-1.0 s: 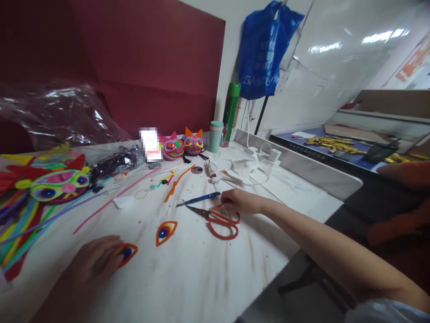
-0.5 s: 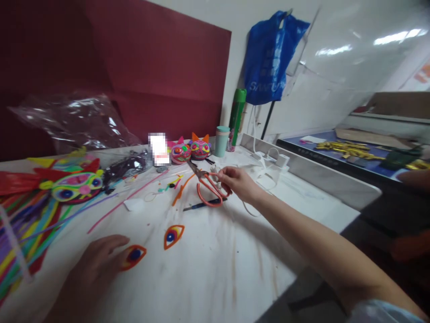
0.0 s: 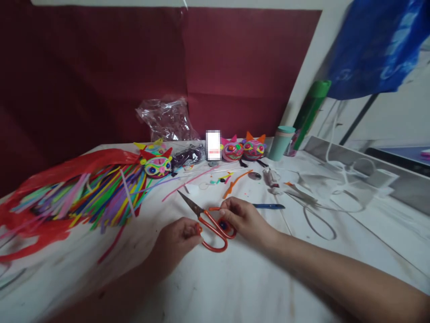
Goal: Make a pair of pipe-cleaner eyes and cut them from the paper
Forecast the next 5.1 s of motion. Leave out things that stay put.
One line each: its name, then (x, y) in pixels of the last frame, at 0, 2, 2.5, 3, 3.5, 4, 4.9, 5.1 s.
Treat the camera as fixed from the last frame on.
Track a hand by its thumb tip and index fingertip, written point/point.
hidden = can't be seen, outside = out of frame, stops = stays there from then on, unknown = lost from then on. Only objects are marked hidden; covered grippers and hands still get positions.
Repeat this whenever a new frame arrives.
red-handled scissors: (207, 223) hidden hidden (194, 227) (194, 228) (194, 227) (196, 238) (197, 242)
blue craft knife: (267, 206) (267, 206) (267, 206) (267, 206) (260, 201) (257, 172) (256, 181) (252, 182)
white hot glue gun: (271, 179) (308, 159) (282, 171) (278, 169) stops
right hand: (218, 209)/(225, 215) (312, 170)/(315, 165) (290, 176)/(291, 171) (270, 190)/(265, 188) (272, 205)/(264, 204) (259, 182)/(260, 184) (260, 186)/(260, 189) (256, 190)/(252, 192)

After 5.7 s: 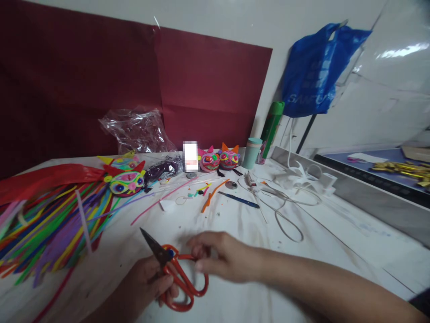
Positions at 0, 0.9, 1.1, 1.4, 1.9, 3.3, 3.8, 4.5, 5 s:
red-handled scissors: (171, 267) (254, 226) (248, 231) stops
blue craft knife: (240, 200) (240, 200) (240, 200) (240, 200) (221, 200) (171, 225) (183, 220) (188, 214) (192, 212)
left hand: (178, 280)/(173, 285) (175, 264)/(169, 280) (173, 261)/(171, 278) (171, 259)/(167, 277) (172, 263)/(169, 277) (172, 252)/(182, 249) (180, 234)/(187, 237) (188, 226)/(189, 229) (190, 223)/(192, 223)
right hand: (198, 262)/(193, 256) (259, 214)/(257, 220) (252, 221)/(252, 226) (254, 202)/(251, 203) (237, 206)/(234, 205) (181, 245)/(186, 244) (179, 248)/(186, 243) (188, 242)/(190, 236) (192, 237)/(193, 231)

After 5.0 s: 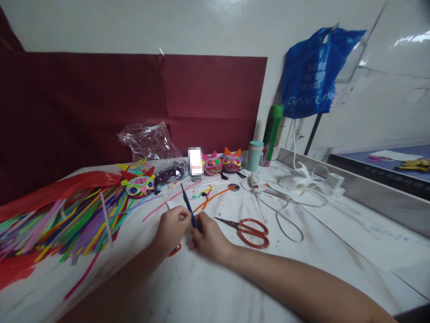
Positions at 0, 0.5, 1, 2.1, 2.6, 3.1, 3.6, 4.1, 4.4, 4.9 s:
blue craft knife: (189, 207) (187, 202) (188, 201) (231, 203) (216, 204) stops
left hand: (189, 218)/(191, 219) (192, 213)/(189, 212) (196, 211)/(190, 212) (165, 225)/(164, 225) (165, 227)/(163, 238) (193, 265)/(192, 276) (193, 267)/(190, 277) (196, 263)/(198, 266) stops
right hand: (192, 231)/(193, 226) (194, 220)/(195, 220) (198, 221)/(196, 220) (251, 197)/(248, 198) (238, 201)/(235, 202) (203, 239)/(204, 244) stops

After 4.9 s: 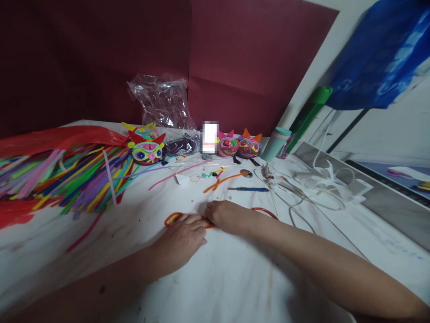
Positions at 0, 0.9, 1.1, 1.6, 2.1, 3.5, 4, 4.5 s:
white hot glue gun: (267, 173) (267, 173) (267, 173) (267, 173) (267, 173) (268, 175) (308, 147) (358, 128)
left hand: (204, 239)/(204, 241) (203, 238)/(204, 243) (202, 233)/(201, 241) (185, 207)/(180, 215) (169, 192)/(167, 202) (170, 196)/(172, 192) (173, 193)/(171, 193) (165, 194)/(170, 188)
right hand: (213, 219)/(211, 224) (241, 198)/(237, 200) (246, 199)/(241, 200) (246, 193)/(243, 196) (253, 187)/(250, 191) (278, 180)/(277, 179) (298, 154)/(299, 159) (357, 127)/(346, 130)

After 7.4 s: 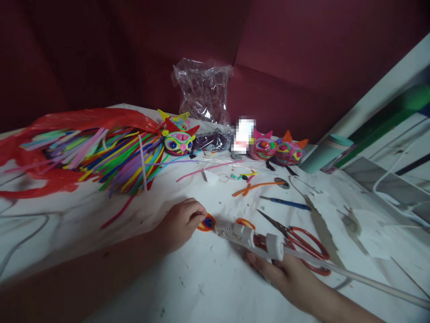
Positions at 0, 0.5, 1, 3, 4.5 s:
white hot glue gun: (247, 239) (248, 238) (249, 238) hidden (296, 189)
left hand: (203, 215)/(206, 221) (202, 215)/(206, 221) (201, 216)/(206, 221) (206, 209)/(202, 206) (211, 216)/(203, 227)

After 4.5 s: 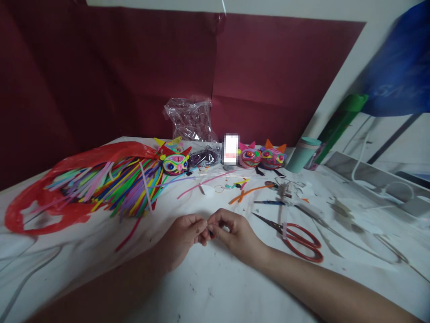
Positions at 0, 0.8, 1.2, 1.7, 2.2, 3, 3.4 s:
orange, yellow and blue pipe-cleaner eye: hidden (209, 231) (209, 232) (209, 231) (210, 231) (207, 228) (212, 219)
left hand: (209, 222)/(206, 233) (202, 229)/(205, 234) (198, 234)/(206, 237) (199, 235)/(206, 238) (199, 234)/(206, 237) (205, 232)/(207, 227) (207, 225)/(207, 217)
right hand: (207, 225)/(210, 231) (218, 226)/(217, 230) (216, 229)/(212, 235) (217, 230)/(210, 234) (218, 231)/(209, 234) (266, 175)/(266, 184) (305, 177)/(302, 186)

